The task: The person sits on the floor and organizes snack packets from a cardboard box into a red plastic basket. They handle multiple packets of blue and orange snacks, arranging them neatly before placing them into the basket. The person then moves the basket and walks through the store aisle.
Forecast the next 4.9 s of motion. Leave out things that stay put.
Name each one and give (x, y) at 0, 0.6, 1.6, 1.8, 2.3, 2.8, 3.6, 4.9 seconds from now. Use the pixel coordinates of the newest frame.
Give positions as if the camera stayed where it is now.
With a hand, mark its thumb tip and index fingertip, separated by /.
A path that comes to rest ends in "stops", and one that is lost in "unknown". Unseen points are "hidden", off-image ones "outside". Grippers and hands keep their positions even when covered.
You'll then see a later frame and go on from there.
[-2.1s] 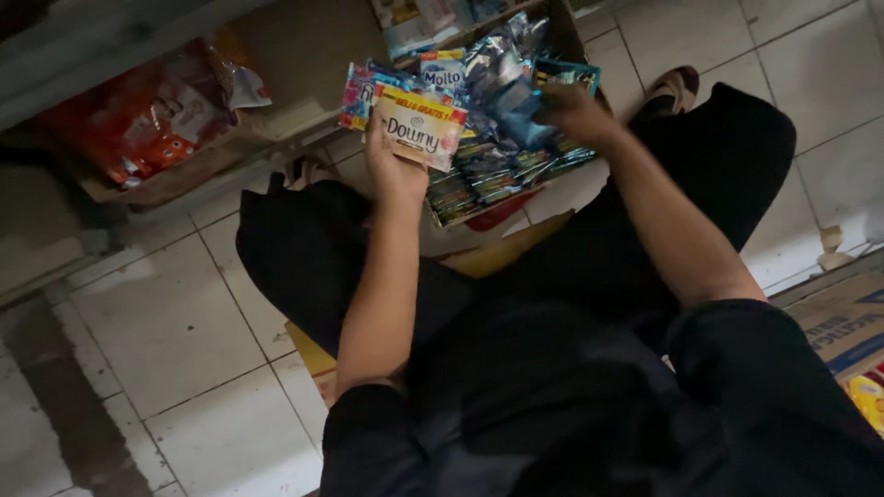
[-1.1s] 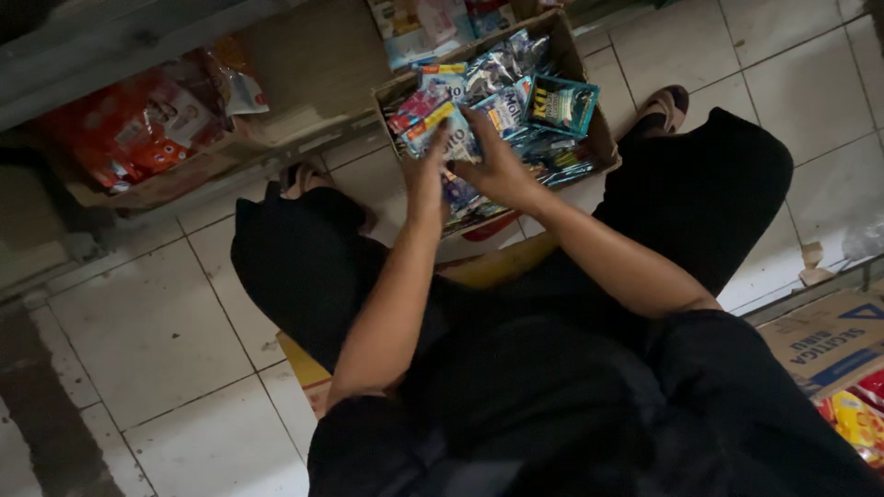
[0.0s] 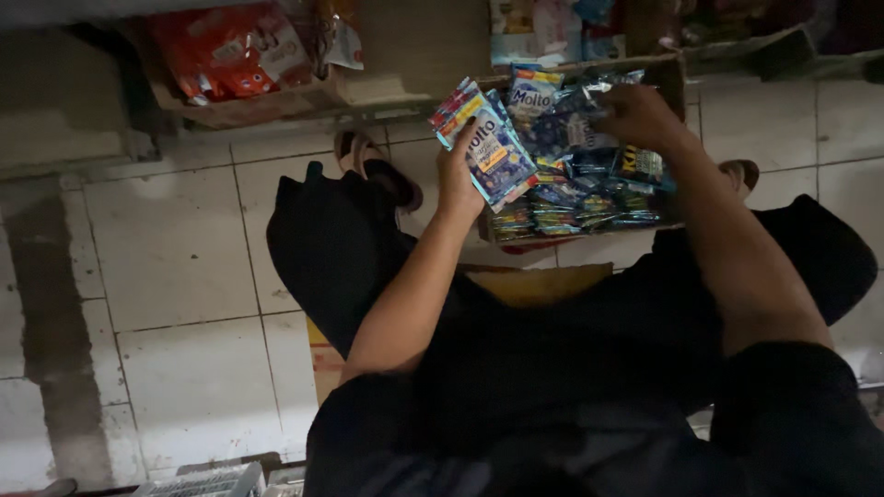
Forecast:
stack of blue sachets: (485, 144) (459, 136) (484, 148) (515, 174) (484, 142) (503, 143) (550, 164) (576, 167)
left hand: (472, 126)/(475, 120) (437, 118)/(447, 111) (472, 126)/(471, 112) (488, 122)/(516, 128) (466, 125)/(476, 116) (487, 125)/(496, 117) (538, 133)/(549, 129) (562, 137)/(538, 112)
right hand: (597, 126)/(601, 104) (532, 96)/(547, 64) (622, 158)/(606, 124) (553, 167)/(529, 113) (564, 121)/(554, 95) (636, 140)/(625, 124) (699, 120)/(702, 98) (576, 191)/(576, 160)

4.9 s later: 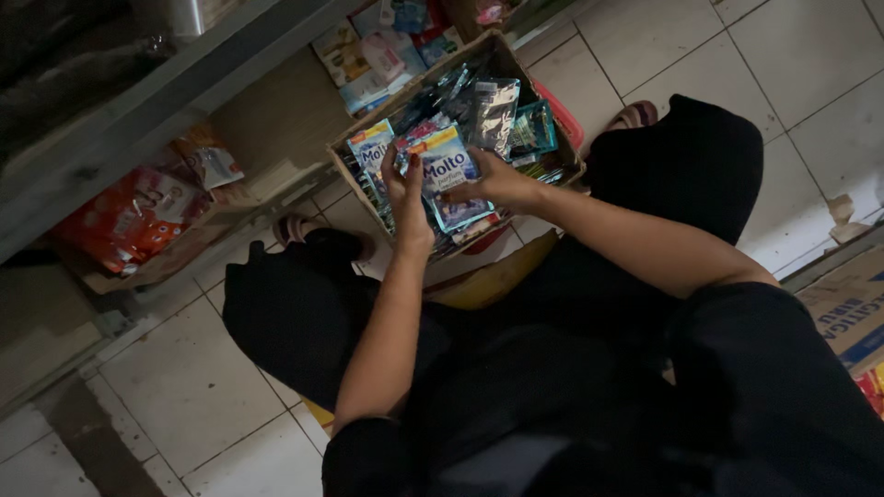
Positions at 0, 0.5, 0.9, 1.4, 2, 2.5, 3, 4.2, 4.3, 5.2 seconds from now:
stack of blue sachets: (447, 177) (435, 176) (422, 183) (382, 178) (421, 189) (397, 182) (423, 197) (307, 194) (296, 198) (400, 194)
blue Molto sachet: (373, 152) (373, 152) (373, 152) (373, 152) (373, 152) (373, 152) (373, 152) (373, 152) (373, 152) (422, 133)
silver-backed Molto sachet: (493, 116) (493, 116) (493, 116) (488, 120) (479, 138) (421, 196) (441, 216) (337, 209) (328, 212) (421, 220)
left hand: (415, 161)/(396, 143) (432, 166)/(431, 160) (398, 162)/(421, 153) (359, 175)/(374, 159) (407, 179)/(401, 165) (390, 177)/(395, 168) (407, 180)/(422, 180) (291, 194)/(296, 177) (277, 200)/(281, 182) (382, 184)/(395, 168)
right hand: (450, 202)/(448, 169) (441, 204)/(439, 158) (442, 213)/(427, 152) (493, 129)/(490, 86) (493, 112)/(485, 85) (449, 207)/(448, 196) (443, 183)/(432, 147) (521, 98)/(516, 70) (484, 111)/(483, 89) (450, 153)/(443, 121)

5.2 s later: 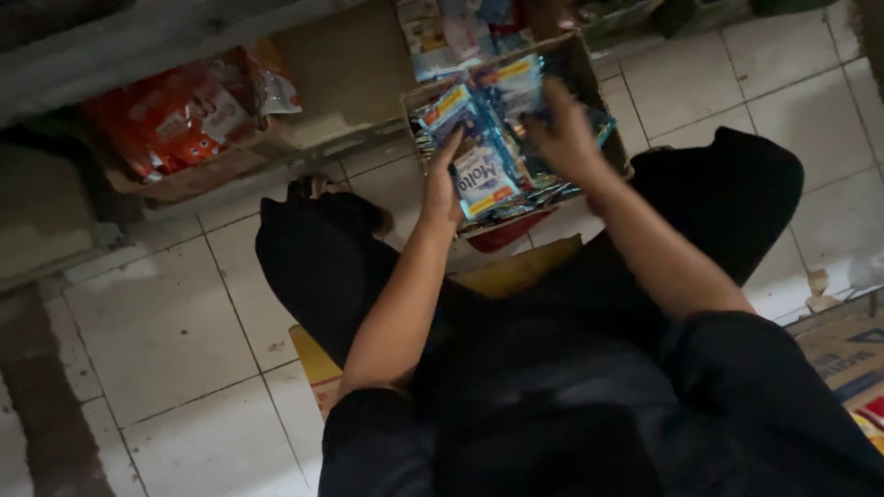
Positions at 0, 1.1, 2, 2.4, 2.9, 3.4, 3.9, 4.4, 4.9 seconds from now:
teal KIT sachet: (597, 127) (597, 127) (597, 127) (597, 127) (597, 127) (597, 127) (615, 145) (629, 150) hidden
left hand: (458, 134)/(469, 125) (512, 173)/(501, 143) (523, 107)/(511, 80) (535, 105)/(521, 63) (522, 116)/(516, 80) (484, 125)/(465, 88) (510, 196)/(506, 174) (564, 166)/(568, 155) (510, 158)/(513, 155)
right hand: (526, 121)/(527, 91) (557, 126)/(533, 102) (549, 75)/(545, 64) (551, 97)/(535, 68) (529, 120)/(534, 68) (523, 114)/(527, 71) (599, 134)/(598, 128) (636, 142)/(625, 126) (622, 138)/(624, 137)

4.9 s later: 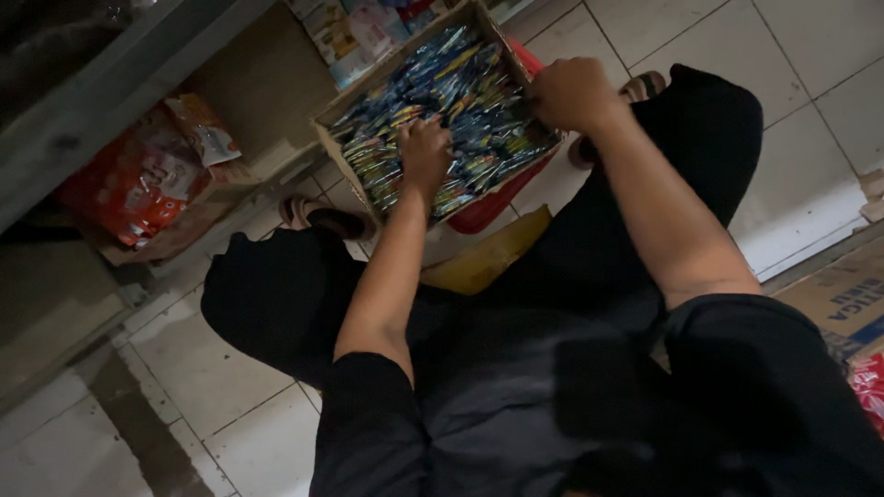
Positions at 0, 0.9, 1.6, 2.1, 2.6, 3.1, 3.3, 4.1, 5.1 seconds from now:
cardboard box of blue sachets: (435, 121) (440, 127) (357, 170) (315, 160) (306, 153) (310, 156) (316, 150) (266, 140) (265, 99)
red plastic basket: (495, 200) (495, 200) (495, 200) (495, 200) (495, 200) (495, 200) (495, 200) (495, 200) (485, 157)
left hand: (444, 147)/(446, 143) (376, 187)/(378, 201) (243, 179)/(241, 179) (240, 160)/(211, 144) (336, 216)/(324, 222) (349, 221)/(320, 222) (348, 224)/(323, 219) (219, 170)/(180, 177) (433, 191)/(433, 190)
right hand: (543, 104)/(547, 101) (535, 103)/(554, 96) (469, 172)/(472, 172) (381, 217)/(383, 218) (380, 99)/(385, 80) (396, 101)/(404, 98) (409, 108)/(420, 104) (334, 163)/(311, 130) (515, 119)/(553, 66)

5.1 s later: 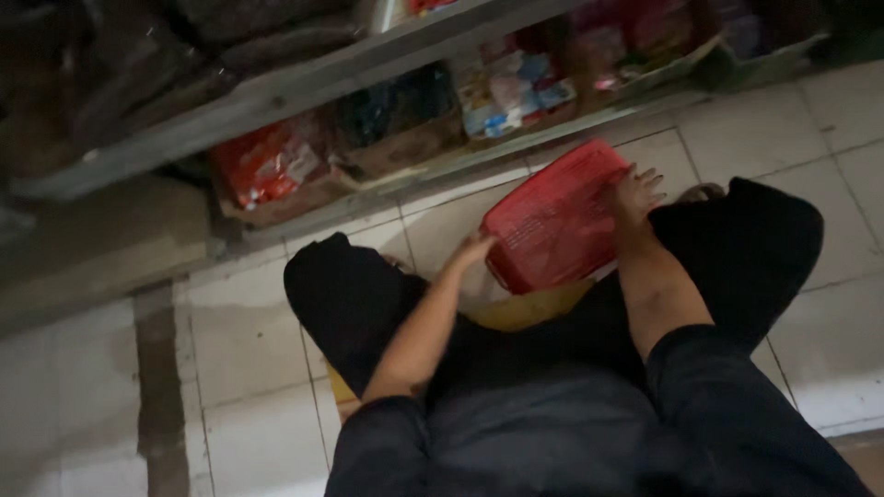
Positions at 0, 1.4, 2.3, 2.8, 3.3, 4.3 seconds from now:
red plastic basket: (558, 217) (500, 221) (476, 235) stops
cardboard box of orange packets: (276, 168) (276, 168) (276, 168) (255, 172) (249, 180) (415, 244)
left hand: (505, 230)/(504, 231) (423, 249)/(404, 246) (328, 212)/(308, 203) (276, 203)/(247, 198) (214, 212)/(188, 204) (354, 239)/(367, 257)
right hand: (595, 192)/(641, 157) (459, 211)/(470, 178) (369, 206)/(357, 181) (309, 200)/(303, 185) (323, 209)/(317, 203) (511, 211)/(505, 212)

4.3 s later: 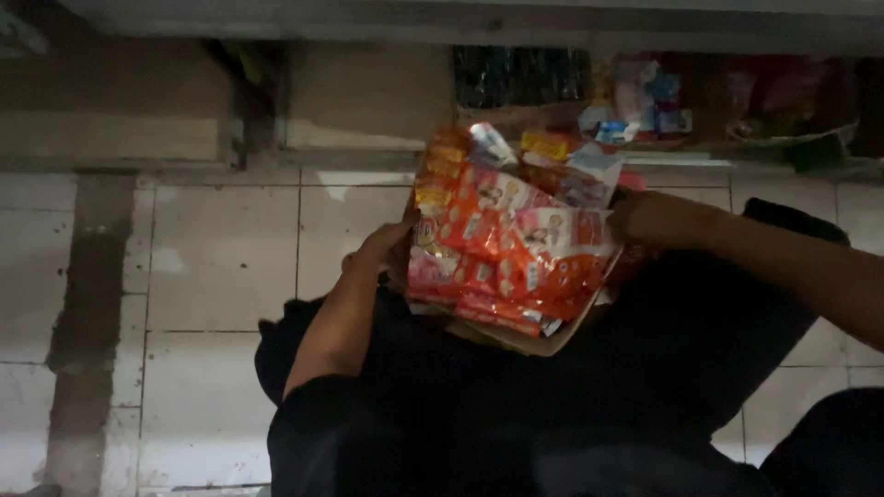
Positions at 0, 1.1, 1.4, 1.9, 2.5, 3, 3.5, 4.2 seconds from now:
cardboard box of orange packets: (511, 242) (561, 231) (596, 217) (602, 226) (606, 237) (628, 235) stops
orange packet: (559, 248) (559, 248) (559, 248) (559, 248) (622, 202) (634, 188) (507, 291) (521, 290)
orange packet: (490, 214) (490, 214) (490, 214) (490, 214) (490, 214) (490, 214) (565, 197) (569, 214)
left hand: (418, 209)/(417, 229) (446, 218)/(432, 219) (490, 243)/(476, 250) (500, 241)/(490, 239) (512, 254)/(493, 248) (562, 248)/(578, 251) (513, 291)/(522, 283) (502, 276)/(528, 278)
right hand: (640, 244)/(630, 243) (644, 262)/(646, 263) (686, 222)/(694, 227) (696, 217)/(703, 221) (647, 225)/(689, 190) (675, 252)/(668, 232) (574, 228)/(604, 185) (632, 316)/(627, 282)

